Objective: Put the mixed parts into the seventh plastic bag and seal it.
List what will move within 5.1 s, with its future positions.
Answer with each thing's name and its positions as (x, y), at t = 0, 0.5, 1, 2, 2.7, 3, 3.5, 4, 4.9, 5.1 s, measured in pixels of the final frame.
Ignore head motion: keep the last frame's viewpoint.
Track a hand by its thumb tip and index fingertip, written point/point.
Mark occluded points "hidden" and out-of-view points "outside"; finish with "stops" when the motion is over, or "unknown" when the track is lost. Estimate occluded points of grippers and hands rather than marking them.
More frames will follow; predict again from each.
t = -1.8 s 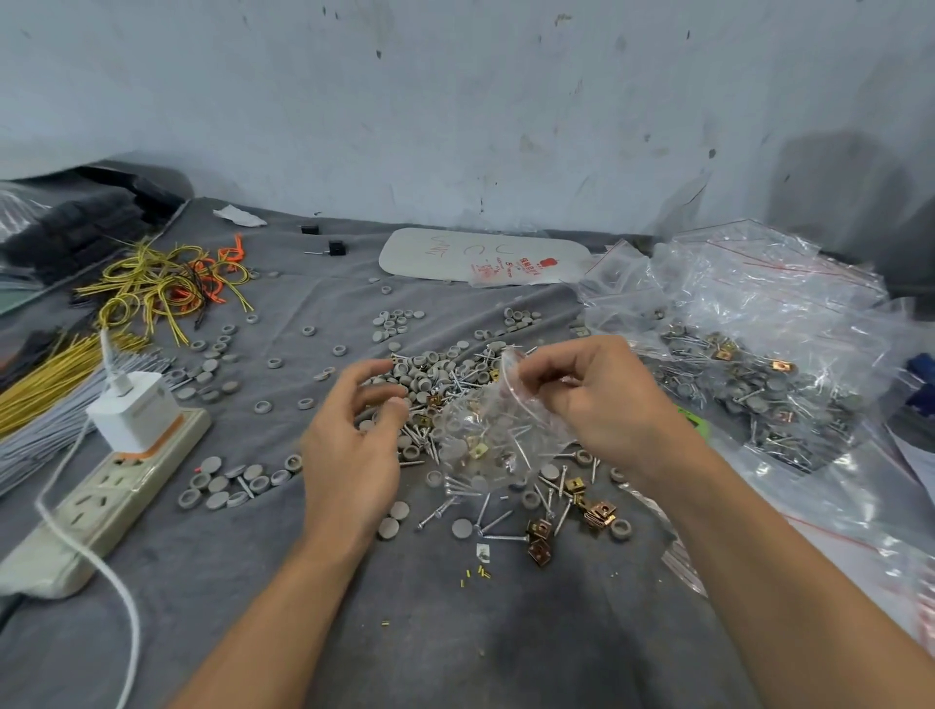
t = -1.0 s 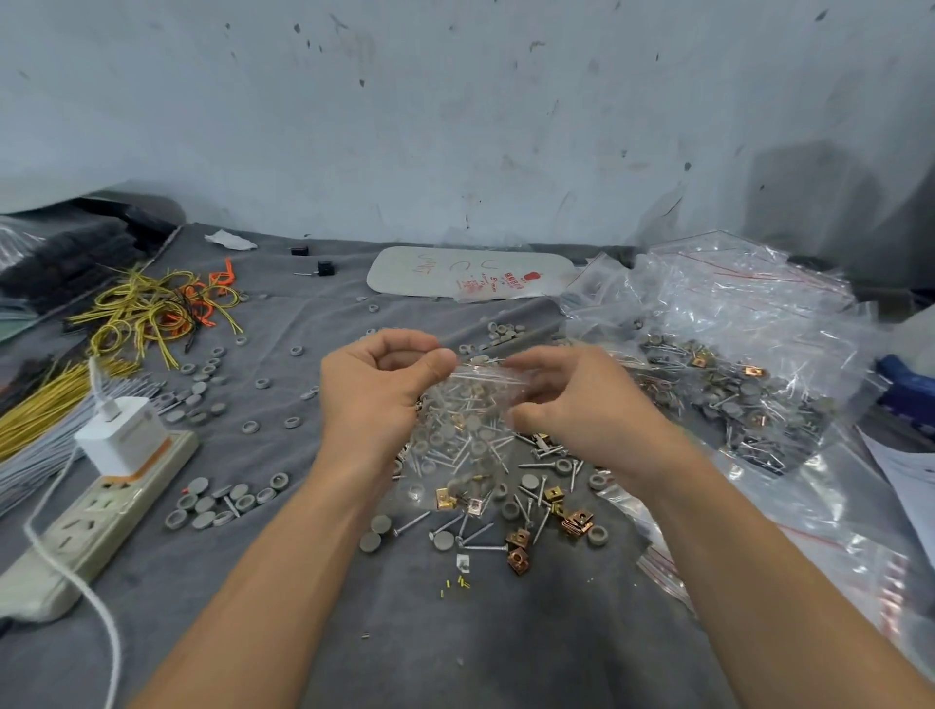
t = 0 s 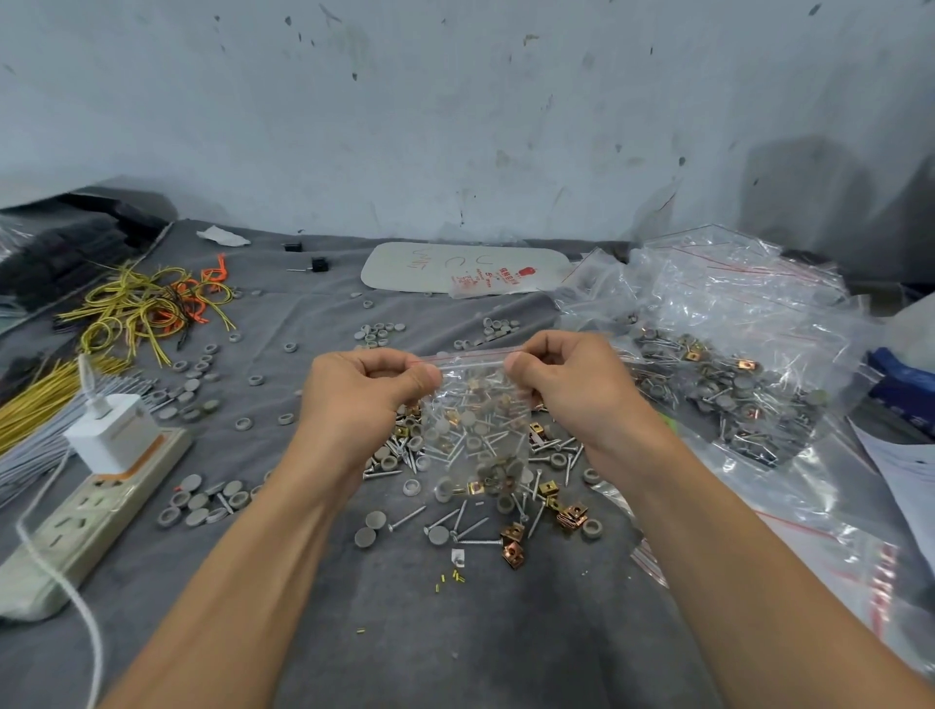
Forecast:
clear zip bag of mixed parts: (476, 420) (476, 437) (479, 427) (492, 388) (491, 392) (505, 385) (502, 376) (499, 377) (511, 378) (535, 389)
left hand: (439, 377)/(430, 379) (472, 379)/(470, 382) (467, 368)/(460, 369) (504, 453)/(502, 433) (505, 461)/(502, 425) (508, 484)/(504, 413) (489, 451)/(497, 415) (508, 471)/(499, 432) (476, 425)/(503, 416) (521, 420)/(526, 408)
right hand: (506, 363)/(508, 376) (482, 377)/(484, 390) (495, 374)/(491, 378) (513, 447)/(510, 440) (520, 455)/(520, 446) (529, 460)/(518, 443) (517, 452)/(508, 438) (519, 451)/(514, 441) (539, 423)/(534, 416) (553, 419)/(548, 418)

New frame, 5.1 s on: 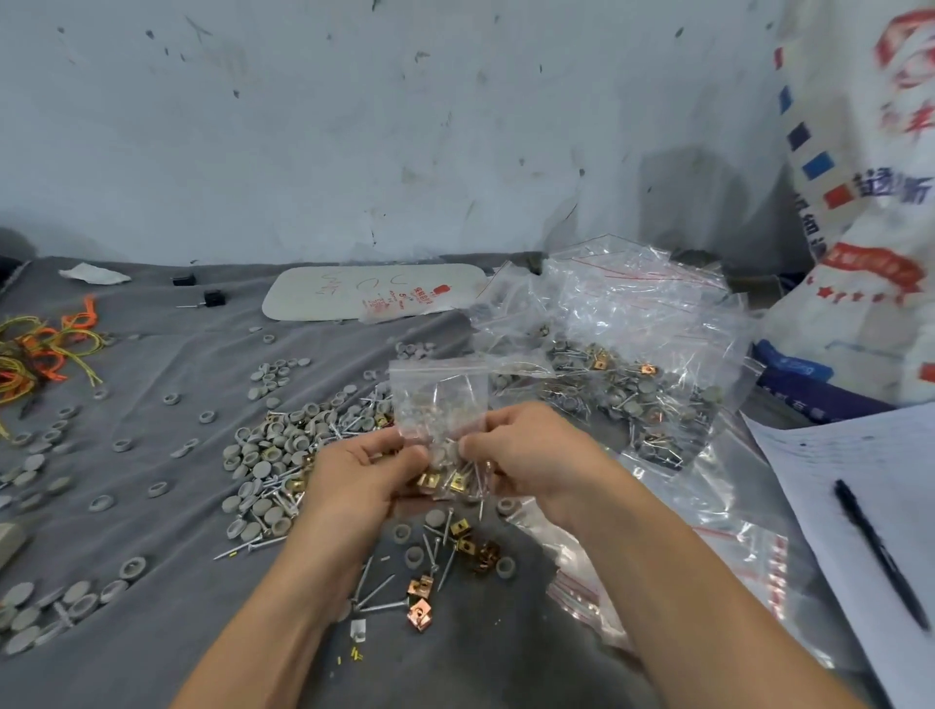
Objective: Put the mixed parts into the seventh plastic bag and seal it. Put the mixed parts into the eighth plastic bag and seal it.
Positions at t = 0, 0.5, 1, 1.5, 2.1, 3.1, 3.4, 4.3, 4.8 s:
clear zip bag of mixed parts: (441, 421) (627, 355) stops
clear zip bag with red stripe: hidden hidden (642, 553) (616, 492) (557, 458) (352, 424) (349, 422) (386, 482) (397, 496)
left hand: (426, 458)/(431, 443) (575, 393)/(542, 342) (639, 557)/(621, 529) (585, 491)/(590, 448) (471, 419)/(483, 434) (358, 432)/(379, 465) (342, 469)/(364, 496) (365, 475)/(387, 468) (376, 483)/(393, 492)
right hand: (459, 453)/(454, 452) (676, 365)/(696, 320) (663, 592)/(630, 529) (642, 449)/(615, 441) (589, 440)/(574, 439) (352, 475)/(370, 483) (339, 507)/(365, 509) (378, 438)/(400, 482) (372, 442)/(391, 485)

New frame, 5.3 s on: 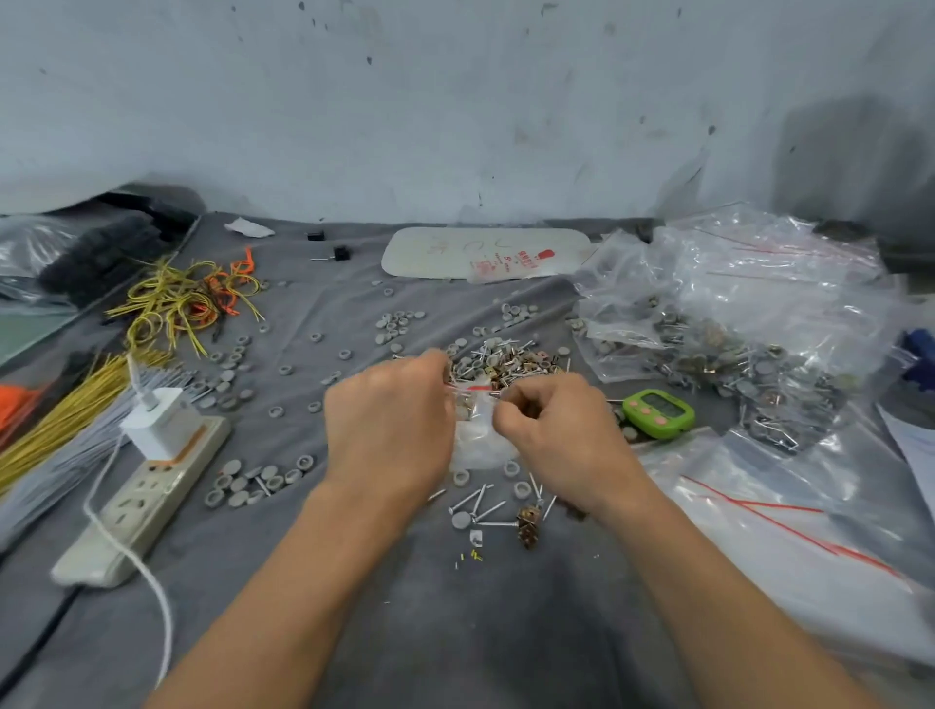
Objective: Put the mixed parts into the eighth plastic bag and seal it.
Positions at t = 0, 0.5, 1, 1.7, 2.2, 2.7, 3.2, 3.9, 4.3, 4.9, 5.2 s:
clear zip bag with red stripe: (475, 427) (446, 413) (449, 410) (464, 434) (472, 418) (421, 409) (444, 440) (439, 437) (451, 435) (458, 445) (458, 444)
left hand: (428, 408)/(429, 404) (418, 384)/(430, 379) (435, 425)/(450, 323) (475, 473)/(488, 370) (467, 463)/(506, 344) (413, 426)/(439, 355) (414, 458)/(452, 372) (412, 447)/(446, 362) (430, 449)/(454, 343) (427, 451)/(461, 351) (425, 448)/(461, 354)
right hand: (500, 411)/(522, 440) (492, 402)/(510, 425) (494, 400)/(485, 403) (460, 416)/(441, 412) (461, 407)/(421, 408) (546, 443)/(518, 456) (526, 484)/(520, 483) (551, 448)/(527, 455) (577, 528)/(580, 498) (559, 454)/(558, 473) (526, 506)/(532, 494)

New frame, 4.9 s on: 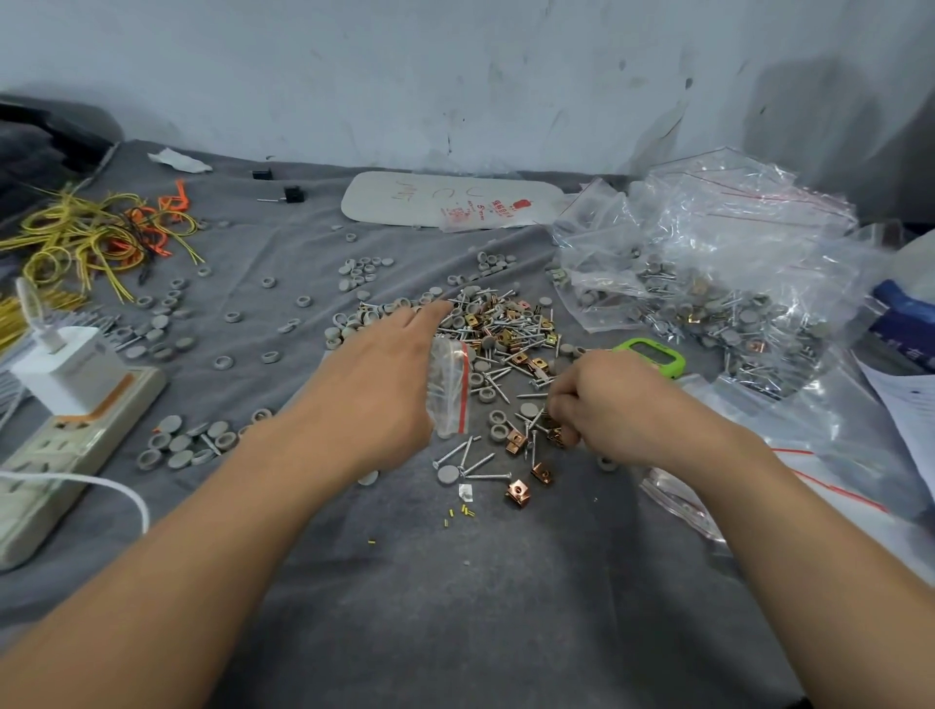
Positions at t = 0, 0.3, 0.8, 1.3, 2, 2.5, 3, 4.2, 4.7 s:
clear zip bag with red stripe: (447, 389) (447, 388) (447, 384) (444, 383) (415, 455) (415, 455) (415, 455) (402, 353) (370, 337)
left hand: (407, 400)/(446, 287) (406, 396)/(446, 290) (407, 396)/(444, 292) (411, 396)/(445, 289) (496, 386)/(512, 361) (492, 339)/(502, 342) (504, 373)/(518, 367) (399, 386)/(409, 269) (362, 369)/(374, 268)
right hand: (552, 402)/(551, 421) (521, 455)/(527, 443) (502, 441)/(524, 428) (493, 415)/(509, 411) (473, 350)/(489, 374) (495, 346)/(489, 351) (479, 394)/(502, 384) (505, 355)/(489, 341) (533, 367)/(502, 368)

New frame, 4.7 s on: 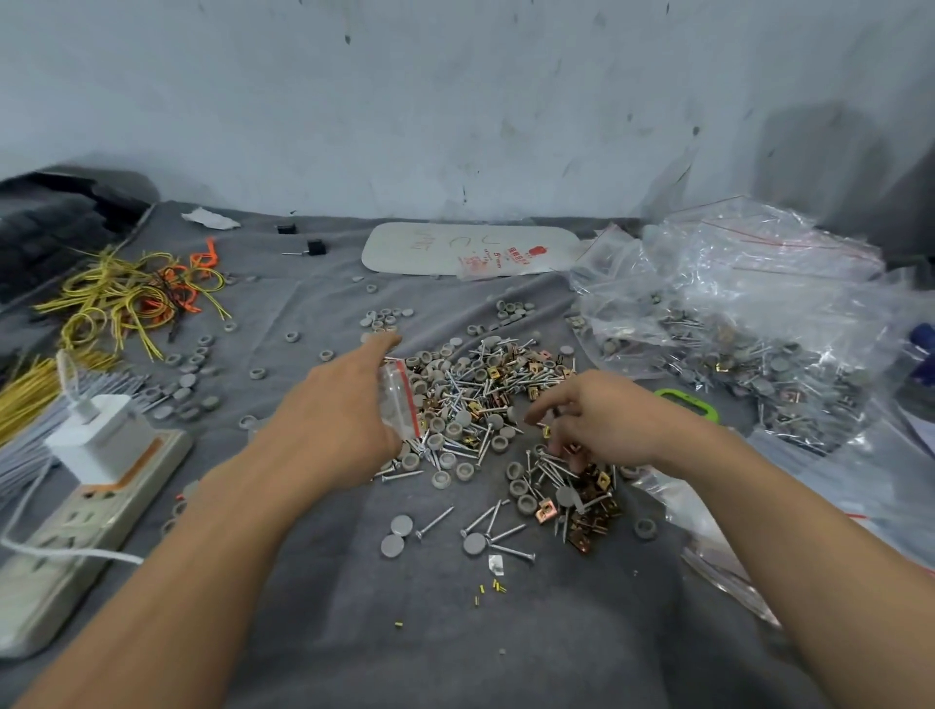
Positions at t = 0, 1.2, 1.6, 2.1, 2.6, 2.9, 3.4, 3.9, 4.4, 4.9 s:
clear zip bag with red stripe: (396, 399) (410, 413) (375, 397) (357, 389) (340, 378) (341, 379) (364, 397) (417, 428) (398, 382) (379, 389)
left hand: (387, 430)/(398, 327) (400, 440)/(417, 339) (367, 423)/(380, 331) (356, 415)/(362, 334) (333, 407)/(338, 314) (336, 410)/(338, 317) (349, 428)/(364, 327) (411, 472)/(443, 345) (415, 439)/(435, 303) (386, 436)/(404, 292)
right hand: (559, 423)/(527, 424) (550, 408)/(547, 410) (557, 443)/(533, 443) (475, 429)/(466, 428) (452, 428)/(438, 445) (468, 430)/(459, 439) (455, 439)/(455, 444) (463, 408)/(472, 418) (465, 350)/(451, 359) (443, 467)/(442, 474)

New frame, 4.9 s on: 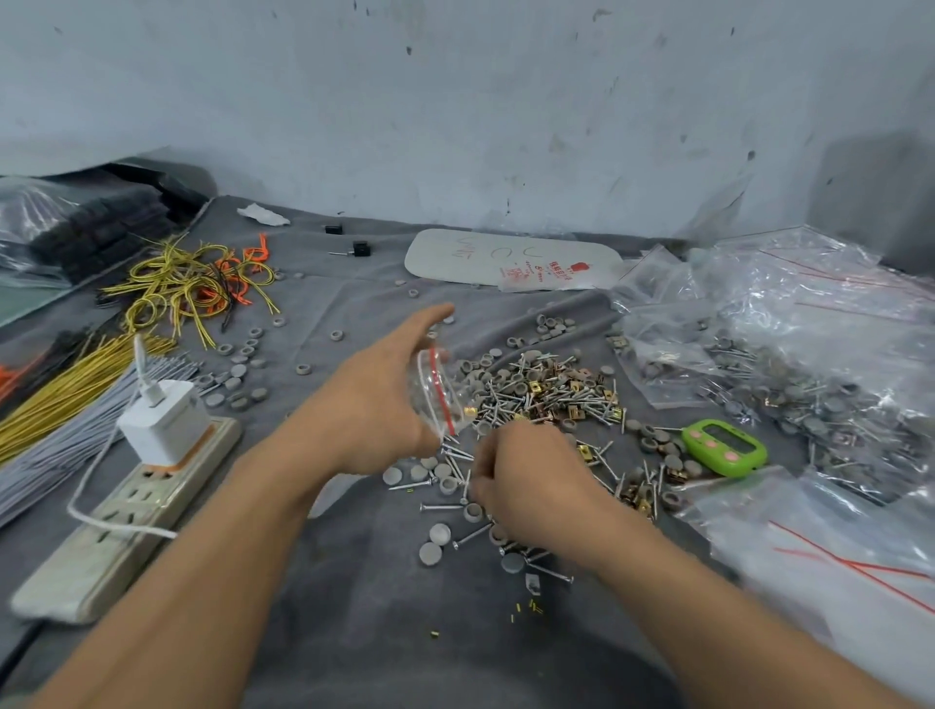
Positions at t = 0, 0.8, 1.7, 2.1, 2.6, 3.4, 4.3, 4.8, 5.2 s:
clear zip bag with red stripe: (432, 398) (410, 407) (469, 432) (443, 407) (442, 410) (404, 389) (431, 396) (431, 397) (444, 402)
left hand: (432, 443)/(460, 303) (437, 417)/(441, 298) (459, 465)/(497, 345) (436, 443)/(465, 320) (430, 441)/(461, 321) (408, 403)/(398, 296) (434, 428)/(429, 307) (428, 425)/(423, 306) (435, 428)/(438, 311)
right hand: (482, 479)/(481, 485) (500, 421)/(492, 418) (491, 416)/(487, 419) (519, 414)/(496, 410) (465, 488)/(480, 498) (501, 443)/(483, 437) (520, 392)/(501, 388) (503, 452)/(491, 457) (504, 366)/(485, 361)

